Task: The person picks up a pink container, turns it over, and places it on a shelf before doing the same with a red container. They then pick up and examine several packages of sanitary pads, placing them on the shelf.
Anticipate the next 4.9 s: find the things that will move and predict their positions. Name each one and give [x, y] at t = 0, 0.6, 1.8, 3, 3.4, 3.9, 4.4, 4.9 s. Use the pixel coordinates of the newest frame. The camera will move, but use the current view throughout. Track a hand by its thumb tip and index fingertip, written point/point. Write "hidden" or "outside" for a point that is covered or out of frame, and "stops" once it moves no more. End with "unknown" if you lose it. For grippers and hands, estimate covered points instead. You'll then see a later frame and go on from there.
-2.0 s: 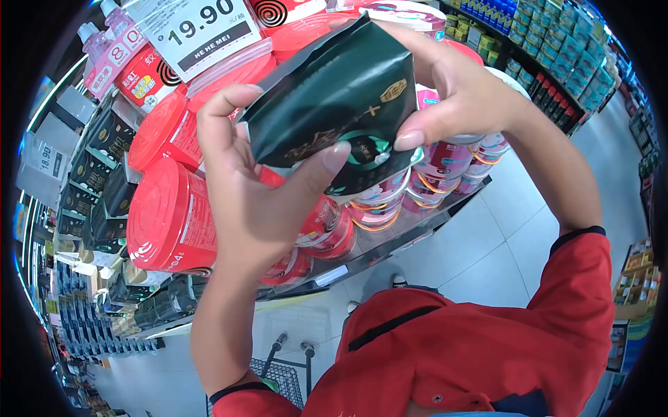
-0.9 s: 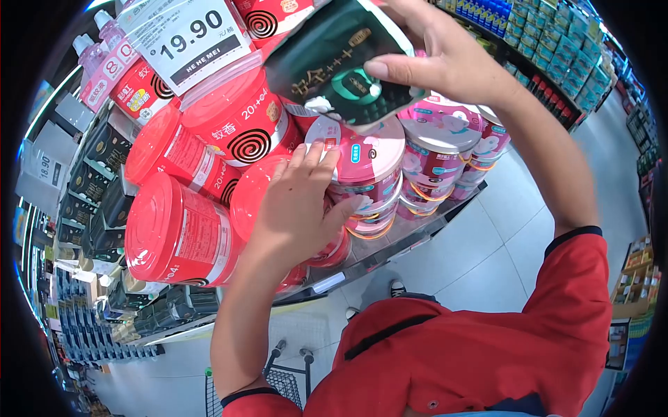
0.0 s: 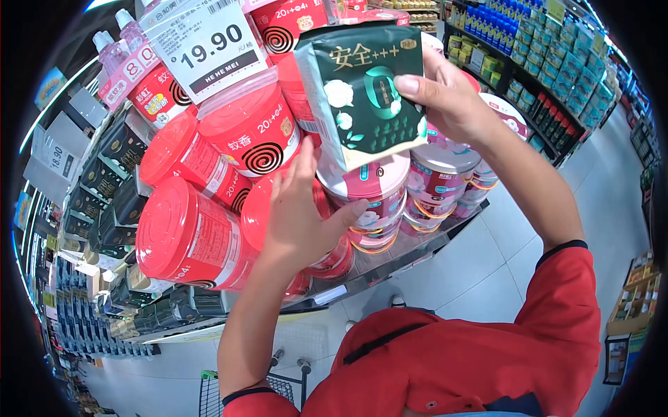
dark green sanitary pad pack with green ring logo: [363, 94] [251, 182] [251, 212] [253, 207] stops
left hand: [364, 208]/[318, 144] [242, 208]/[205, 128] [236, 235]/[222, 176] [196, 242]/[179, 191] [166, 287]/[116, 265] [229, 277]/[156, 257] [233, 280]/[158, 264] [226, 370]/[206, 373]
right hand: [401, 81]/[373, 44] [274, 199]/[279, 107] [277, 216]/[265, 142] [306, 224]/[305, 193] [312, 223]/[309, 201] [312, 226]/[310, 206] [313, 231]/[314, 205] [317, 231]/[313, 219]

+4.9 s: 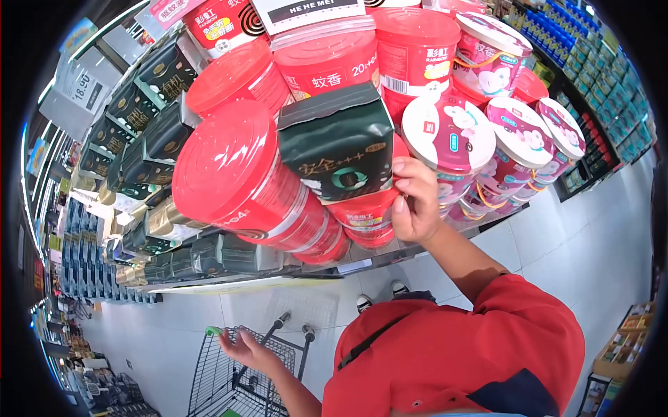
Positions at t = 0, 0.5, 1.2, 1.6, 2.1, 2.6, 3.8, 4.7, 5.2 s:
shopping cart with green trim: [240, 381] [240, 381] [240, 381] [240, 381] [240, 381] [240, 381] [236, 395] [217, 388] [209, 386]
left hand: [244, 333]/[220, 334] [302, 360]/[284, 361] [307, 403]/[297, 402] [301, 416]/[297, 416] [284, 389]/[270, 388] [277, 375]/[265, 372] [274, 400]/[266, 396] [244, 383]/[244, 383] [231, 378]/[231, 380]
right hand: [399, 194]/[402, 179] [398, 196]/[401, 184] [339, 320]/[330, 312] [316, 370]/[304, 360] [310, 346]/[302, 333] [327, 329]/[321, 318] [301, 374]/[297, 364] [218, 326]/[211, 317] [114, 253]/[113, 248]

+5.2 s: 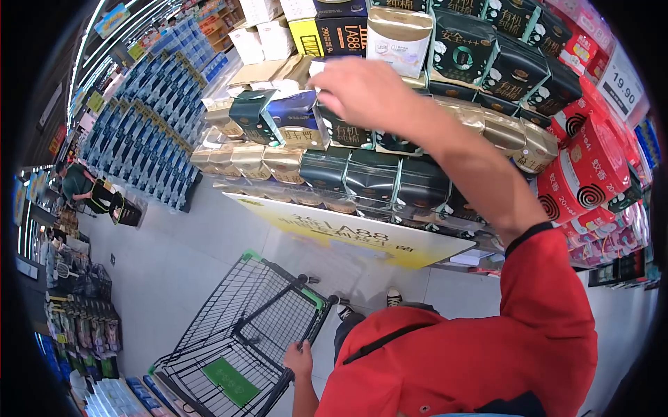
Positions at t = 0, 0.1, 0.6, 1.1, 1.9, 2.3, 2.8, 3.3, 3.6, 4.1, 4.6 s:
purple, gold and white sanitary pad pack: [317, 71] [321, 76] [340, 67] [344, 74] [343, 74] [342, 70] [324, 39] [308, 191] [328, 216] [311, 260] [305, 274]
shopping cart with green trim: [245, 339] [244, 338] [235, 332] [235, 331] [234, 333] [234, 334] [226, 338] stops
left hand: [306, 343]/[298, 344] [304, 341]/[294, 343] [298, 335]/[287, 336] [299, 337]/[286, 335] [300, 340]/[287, 336] [300, 342]/[287, 336] [283, 300]/[270, 288] [292, 248]/[257, 181] [302, 235]/[316, 213] [322, 277]/[283, 277] [316, 294]/[309, 297]
right hand: [330, 96]/[327, 89] [330, 68]/[328, 67] [326, 52]/[329, 50] [323, 62]/[324, 60] [316, 67]/[329, 61] [329, 49]/[329, 46] [319, 2]/outside [285, 139]/[295, 137] [325, 180]/[325, 179] [330, 219]/[321, 222] [312, 233]/[316, 244]

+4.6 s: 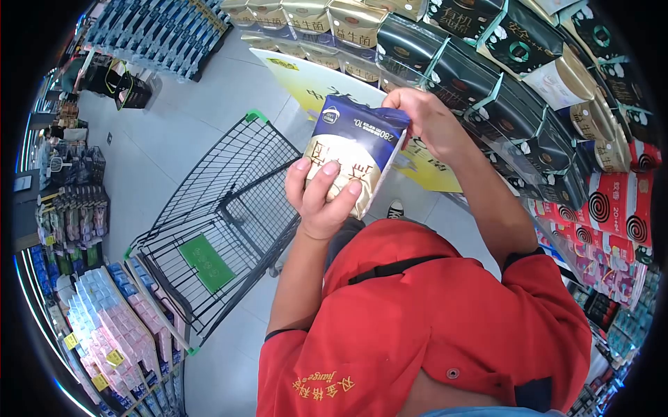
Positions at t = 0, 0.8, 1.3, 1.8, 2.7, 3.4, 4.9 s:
purple, gold and white sanitary pad pack: [353, 153] [313, 183] [247, 225] [273, 236] [277, 202] stops
left hand: [362, 184]/[361, 186] [313, 206]/[282, 189] [250, 229]/[238, 228] [274, 238]/[267, 236] [288, 229]/[287, 226] [285, 220]/[285, 226] [288, 223]/[286, 231]
right hand: [393, 101]/[387, 119] [344, 149]/[346, 160] [369, 169]/[370, 177] [377, 169]/[377, 174] [367, 191]/[366, 182] [426, 208]/[426, 198] [503, 92]/[499, 93]

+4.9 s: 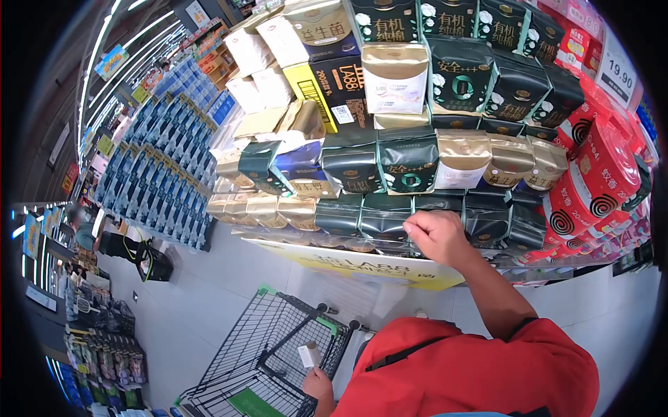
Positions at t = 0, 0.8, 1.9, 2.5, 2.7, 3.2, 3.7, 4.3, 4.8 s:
left hand: [316, 368]/[318, 374] [316, 369]/[322, 372] [311, 359]/[321, 366] [314, 355]/[324, 363] [314, 354]/[324, 364] [314, 353]/[324, 365] [315, 352]/[325, 365] [315, 352]/[325, 365] [303, 348]/[305, 348]
right hand: [409, 227]/[410, 226] [410, 216]/[411, 218] [412, 215]/[412, 217] [412, 215]/[413, 217] [412, 214]/[415, 217] [415, 213]/[415, 218] [416, 212]/[417, 218] [410, 216]/[412, 220] [377, 208]/[383, 206]

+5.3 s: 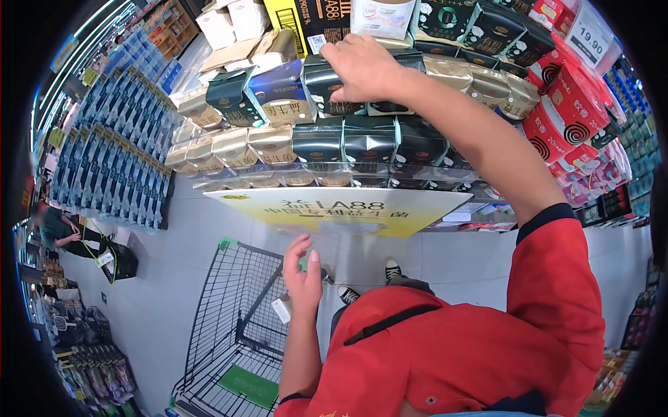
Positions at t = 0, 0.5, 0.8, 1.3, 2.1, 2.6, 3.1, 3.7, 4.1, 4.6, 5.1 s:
dark green organic cotton sanitary pad pack: [334, 88] [355, 181] [351, 208] [344, 211] [351, 215] [339, 220] [336, 229] [309, 251] [294, 266] [281, 283] [241, 289]
left hand: [312, 255]/[307, 243] [328, 247]/[311, 191] [318, 229]/[347, 208] [313, 234]/[340, 214] [345, 248]/[345, 227] [332, 252]/[343, 232] [325, 262]/[331, 240] [298, 282]/[306, 261] [290, 292]/[294, 273] [272, 303]/[280, 288] [249, 307]/[234, 303]
right hand: [337, 92]/[334, 58] [354, 183]/[339, 127] [344, 163]/[346, 168] [335, 165]/[339, 172] [334, 162]/[327, 175] [352, 161]/[332, 168] [351, 204]/[344, 182] [315, 227]/[310, 206] [296, 245]/[294, 224] [288, 265]/[286, 247] [387, 263]/[388, 256]

